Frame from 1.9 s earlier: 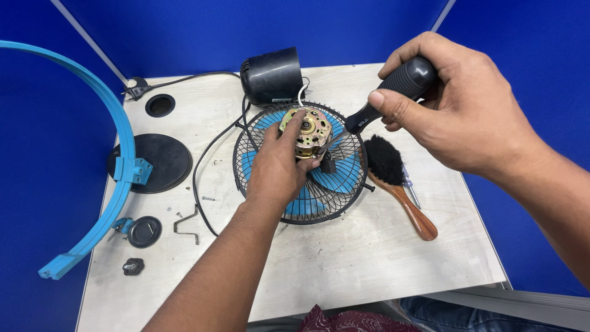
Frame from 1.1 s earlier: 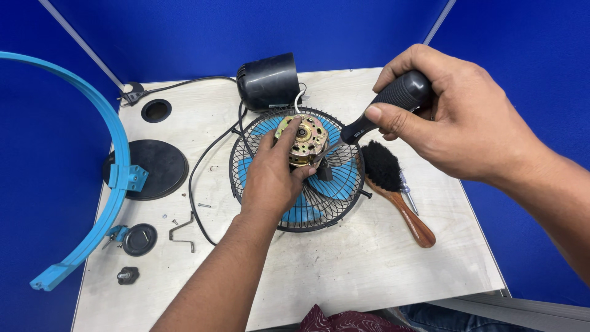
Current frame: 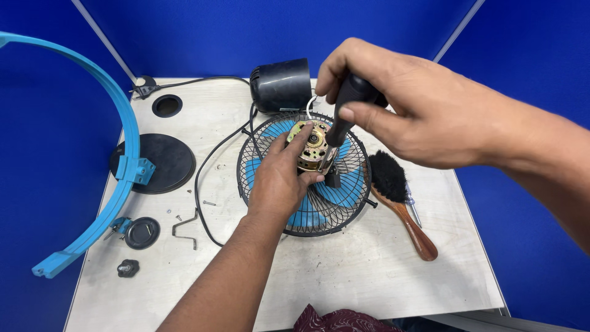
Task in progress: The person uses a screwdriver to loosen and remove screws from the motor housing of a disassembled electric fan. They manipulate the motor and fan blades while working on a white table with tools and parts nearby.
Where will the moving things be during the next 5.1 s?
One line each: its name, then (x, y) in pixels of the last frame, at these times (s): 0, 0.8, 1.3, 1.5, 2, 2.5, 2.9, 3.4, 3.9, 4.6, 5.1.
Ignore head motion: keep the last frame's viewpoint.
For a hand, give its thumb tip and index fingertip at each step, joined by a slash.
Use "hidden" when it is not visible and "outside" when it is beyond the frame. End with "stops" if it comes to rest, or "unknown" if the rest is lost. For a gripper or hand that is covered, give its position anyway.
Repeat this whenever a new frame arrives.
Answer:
black-handled screwdriver: (343, 120) (349, 117) (343, 102) (342, 98) (349, 97) (356, 97) (364, 88) (360, 92) (360, 96) (361, 96) (356, 91)
left hand: (323, 184)/(313, 121) (339, 155)/(332, 143) (334, 145)/(330, 136) (340, 149)/(323, 135) (341, 150)/(333, 135) (338, 156)/(326, 143) (337, 146)/(335, 136) (340, 151)/(334, 142) (337, 159)/(327, 145) (339, 163)/(325, 144) (342, 158)/(331, 143)
right hand: (341, 110)/(329, 91) (328, 79)/(336, 34) (331, 91)/(320, 52) (337, 94)/(336, 56) (337, 96)/(335, 54) (347, 95)/(343, 48) (357, 84)/(354, 40) (351, 90)/(349, 46) (340, 97)/(338, 48) (343, 102)/(339, 41) (332, 100)/(335, 38)

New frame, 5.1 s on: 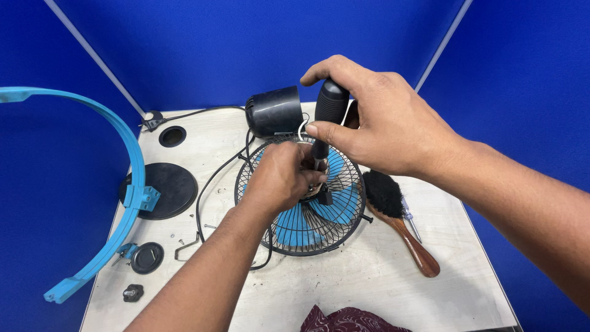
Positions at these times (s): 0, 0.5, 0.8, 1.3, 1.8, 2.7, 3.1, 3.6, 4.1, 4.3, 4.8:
black-handled screwdriver: (325, 124) (329, 122) (325, 115) (426, 99) (445, 155) (421, 188) (432, 194) stops
clear-handled tester screwdriver: (408, 216) (408, 216) (408, 216) (408, 216) (408, 216) (408, 216) (410, 216) (420, 174) (393, 189) (381, 189) (367, 196)
left hand: (330, 181)/(321, 168) (329, 179)/(318, 153) (329, 175)/(302, 168) (302, 194)/(309, 194) (310, 193)/(318, 190) (307, 198)/(313, 190) (299, 198)/(312, 191) (295, 191)/(310, 187) stops
right hand: (308, 132)/(306, 80) (308, 130)/(309, 74) (311, 127)/(313, 72) (441, 63)/(466, 41) (460, 128)/(480, 119) (414, 213)/(419, 197) (400, 214)/(405, 206) (399, 181)/(409, 164) (366, 193)/(374, 190) (353, 193)/(361, 189) (351, 206)/(351, 198)

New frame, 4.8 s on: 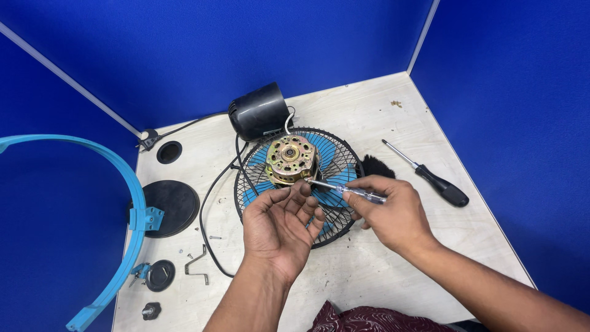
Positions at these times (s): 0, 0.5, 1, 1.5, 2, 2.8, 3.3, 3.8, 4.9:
clear-handled tester screwdriver: (348, 190) (338, 195) (337, 194) (337, 194) (355, 208) (374, 196) (330, 204) (268, 183) (89, 191)
left hand: (285, 190)/(302, 182) (267, 172)/(265, 176) (303, 144)/(284, 136) (304, 143)/(286, 136) (302, 144)/(286, 133) (274, 191)/(267, 195) (299, 192)/(307, 196) (301, 185)/(310, 187) (303, 184)/(311, 190)
right hand: (346, 198)/(346, 189) (345, 204)/(347, 204) (344, 207)/(343, 208) (342, 207)/(346, 213) (358, 212)/(360, 210) (393, 165)/(395, 157) (361, 158)/(362, 154) (333, 168)/(338, 158) (305, 160)/(327, 151)

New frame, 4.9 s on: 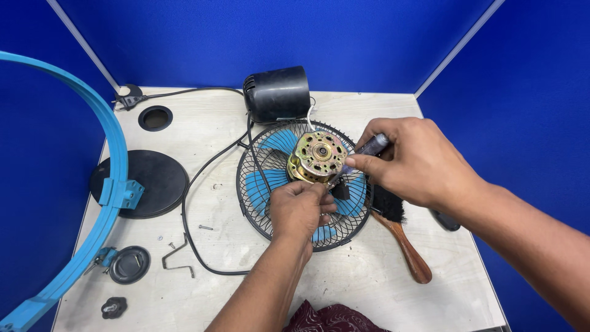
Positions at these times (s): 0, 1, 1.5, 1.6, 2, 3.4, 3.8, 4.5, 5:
clear-handled tester screwdriver: (355, 161) (350, 160) (347, 158) (344, 163) (342, 163) (348, 156) (344, 158) (350, 153) (344, 162)
right hand: (347, 162)/(367, 157) (350, 163)/(360, 149) (330, 159)/(339, 140) (336, 158)/(342, 145) (344, 156)/(348, 149) (337, 156)/(361, 151) (343, 163)/(339, 138) (349, 156)/(355, 143) (343, 159)/(355, 141)

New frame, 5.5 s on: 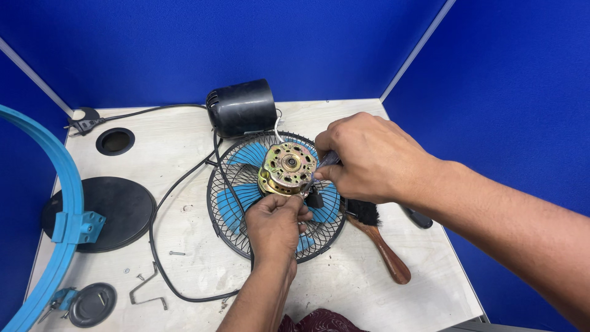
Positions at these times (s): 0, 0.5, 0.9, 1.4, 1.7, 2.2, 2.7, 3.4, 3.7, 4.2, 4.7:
clear-handled tester screwdriver: (320, 172) (333, 180) (348, 162) (363, 174) (369, 164) (340, 164) (332, 169) (389, 140) (391, 159) (388, 161) (375, 155)
fan motor with blue blades and black wire guard: (278, 191) (280, 191) (280, 193) (282, 192) (280, 193) (277, 195) (284, 201) stops
long silver screw: (177, 253) (177, 253) (177, 253) (177, 253) (177, 253) (177, 253) (177, 253) (177, 253) (177, 253) (178, 225) (279, 199)
left hand: (299, 196)/(304, 203) (299, 196)/(303, 203) (305, 192)/(305, 205) (310, 194)/(307, 207) (299, 196)/(299, 206) (259, 187)/(264, 194) (283, 201)/(289, 210) (108, 308)/(105, 310) (159, 263)/(155, 249) (171, 232)/(168, 231) (273, 204)/(275, 192)
right hand: (322, 176)/(321, 155) (332, 170)/(359, 179) (344, 156)/(371, 157) (359, 163)/(386, 170) (369, 155)/(391, 170) (342, 164)/(350, 159) (333, 167)/(341, 161) (396, 147)/(406, 146) (399, 164)/(396, 165) (397, 168)/(395, 167) (379, 161)/(379, 154)

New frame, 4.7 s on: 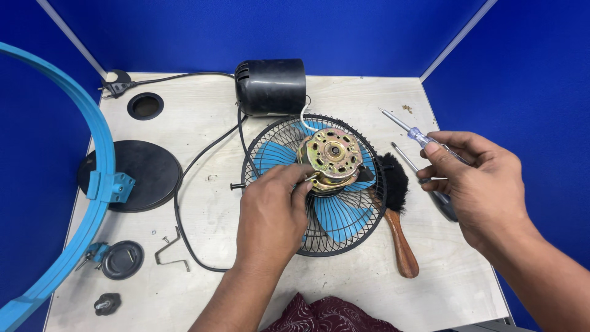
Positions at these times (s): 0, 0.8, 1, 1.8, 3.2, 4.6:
clear-handled tester screwdriver: (423, 139) (421, 138) (423, 139) (370, 162) (327, 155) (326, 160)
left hand: (308, 182)/(310, 169) (319, 186)/(315, 185) (322, 186)/(297, 183) (305, 179)/(310, 188) (306, 180)/(310, 184) (309, 186)/(308, 182)
right hand: (429, 147)/(427, 139) (429, 146)/(427, 140) (430, 146)/(427, 139) (361, 169)/(370, 163) (333, 150)/(344, 138) (326, 154)/(342, 134)

